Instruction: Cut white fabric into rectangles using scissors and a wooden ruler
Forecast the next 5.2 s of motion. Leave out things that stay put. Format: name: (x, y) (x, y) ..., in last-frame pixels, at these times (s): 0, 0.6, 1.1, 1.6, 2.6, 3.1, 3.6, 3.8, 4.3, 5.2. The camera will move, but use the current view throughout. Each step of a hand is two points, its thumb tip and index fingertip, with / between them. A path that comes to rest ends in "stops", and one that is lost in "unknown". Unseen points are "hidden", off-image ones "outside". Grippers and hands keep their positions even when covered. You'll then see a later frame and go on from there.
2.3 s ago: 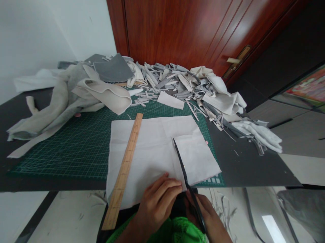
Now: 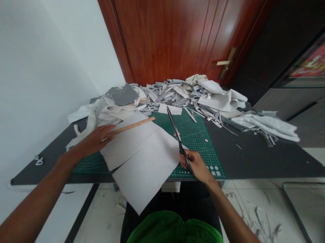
black tailor scissors: (179, 140) (181, 137) (180, 139) (180, 138) (179, 139) (182, 145) (214, 205) (210, 219) (202, 214) (181, 196)
wooden ruler: (128, 128) (125, 130) (136, 171) (153, 176) (157, 170) (155, 169) (154, 171) stops
large white fabric sheet: (142, 155) (144, 154) (143, 149) (141, 148) (142, 147) (140, 148) (139, 147) (139, 148) stops
left hand: (121, 143)/(123, 135) (119, 132)/(114, 138) (147, 172)/(144, 187) (162, 179)/(156, 192) (157, 182)/(162, 168) (156, 187)/(160, 171) (149, 187)/(156, 175) (147, 187)/(155, 175) (147, 187)/(155, 175) (150, 190)/(157, 176)
right hand: (176, 155)/(185, 165) (177, 151)/(184, 164) (177, 153)/(185, 166) (177, 155)/(184, 167) (176, 156)/(185, 168) (181, 166)/(190, 176) (217, 226)/(219, 238) (219, 242)/(209, 235) (209, 240)/outside (184, 220)/(192, 230)

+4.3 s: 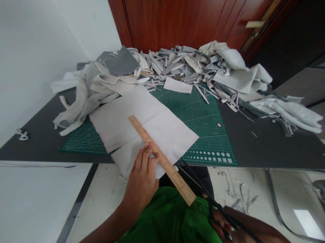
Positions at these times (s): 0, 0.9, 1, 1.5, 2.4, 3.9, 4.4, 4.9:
black tailor scissors: (209, 198) (189, 181) stops
right hand: (217, 224)/(210, 225) (194, 207)/(198, 213) (194, 206)/(196, 212) (195, 202)/(192, 211) (195, 199)/(204, 217) (199, 199)/(205, 210) (196, 199)/(215, 214) (195, 201)/(214, 216)

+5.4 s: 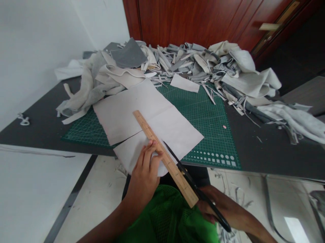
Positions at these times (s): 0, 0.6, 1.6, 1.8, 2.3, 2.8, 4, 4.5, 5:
black tailor scissors: (188, 178) (182, 170) (180, 172) (180, 172) (180, 171) (180, 171) (176, 166) (174, 165) (171, 165)
wooden ruler: (162, 153) (162, 154) (159, 155) (159, 156) (159, 156) (159, 157) (159, 160) stops
left hand: (151, 166)/(163, 156) (151, 165)/(162, 155) (147, 171)/(160, 158) (146, 172)/(161, 155) (145, 172)/(161, 155) (145, 172)/(161, 155) (143, 174)/(160, 157) stops
right hand: (191, 207)/(207, 213) (183, 192)/(196, 204) (182, 188)/(197, 204) (182, 189)/(195, 204) (180, 190)/(194, 202) (181, 189)/(194, 202) (175, 187)/(190, 194) (171, 183)/(184, 193) (167, 182)/(173, 193)

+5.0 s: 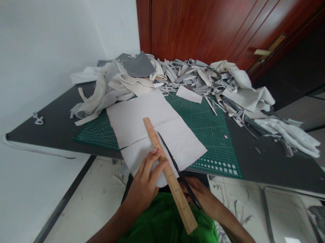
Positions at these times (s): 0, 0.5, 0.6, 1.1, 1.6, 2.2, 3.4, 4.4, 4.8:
black tailor scissors: (178, 169) (177, 169) (177, 169) (178, 168) (179, 169) (180, 169) (175, 163) (178, 166) (216, 163)
wooden ruler: (166, 166) (165, 166) (165, 166) (165, 166) (164, 167) (164, 167) (164, 167) (165, 165) (176, 158)
left hand: (150, 178)/(167, 162) (149, 179)/(166, 163) (149, 179)/(166, 163) (149, 180)/(167, 163) (148, 181)/(167, 164) (149, 181)/(167, 164) (149, 181)/(166, 165) (150, 181)/(167, 163) (167, 173)/(181, 158)
right hand: (175, 186)/(179, 198) (173, 191)/(176, 199) (174, 191)/(179, 201) (177, 185)/(189, 197) (179, 184)/(193, 198) (181, 185)/(193, 197) (174, 173)/(185, 188) (181, 184)/(192, 194) (224, 184)/(222, 194)

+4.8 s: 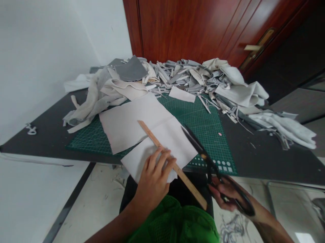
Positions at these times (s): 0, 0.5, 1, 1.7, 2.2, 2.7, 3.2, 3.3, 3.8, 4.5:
black tailor scissors: (209, 162) (233, 93) (232, 97) (221, 101) (221, 101) (214, 105) (214, 108) (213, 107) (210, 109) (206, 112)
wooden ruler: (169, 160) (208, 115) (219, 131) (167, 110) (148, 121) stops
large white fabric sheet: (145, 132) (160, 122) (169, 124) (167, 124) (172, 124) (169, 124) (171, 123) (170, 123) (169, 125) (168, 129)
left hand: (161, 175)/(175, 159) (206, 126)/(210, 124) (218, 140)/(216, 133) (163, 114)/(161, 114) (159, 137)/(165, 126) (192, 169)/(194, 154) (187, 169)/(190, 158) (187, 172)/(189, 158) (185, 171)/(188, 161) (189, 172)/(196, 162)
right hand: (216, 184)/(216, 193) (229, 105)/(222, 117) (229, 108)/(222, 118) (220, 112)/(215, 121) (220, 113)/(216, 122) (216, 117)/(218, 124) (213, 119)/(218, 124) (213, 118)/(218, 124) (211, 118)/(213, 125) (208, 122)/(213, 128)

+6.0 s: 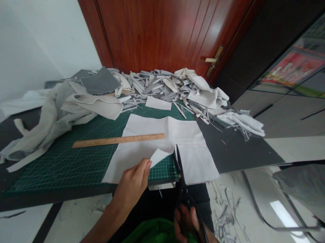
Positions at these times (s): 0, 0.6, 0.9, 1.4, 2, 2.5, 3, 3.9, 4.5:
black tailor scissors: (182, 184) (180, 168) (180, 168) (179, 167) (179, 170) hidden hidden (236, 146) (201, 101)
large white fabric sheet: (152, 144) (152, 145) (152, 145) (152, 145) (153, 146) (152, 145) (151, 143) (145, 128) (138, 123)
left hand: (149, 163)/(151, 169) (147, 165)/(148, 174) (147, 165)/(148, 175) (146, 165)/(148, 175) (149, 167)/(151, 174) (157, 160)/(158, 157) (154, 177)/(154, 162) (164, 138)/(168, 130) (181, 143)/(182, 133)
right hand: (189, 204)/(175, 220) (183, 182)/(170, 196) (179, 183)/(168, 198) (179, 182)/(169, 196) (179, 186)/(170, 199) unknown

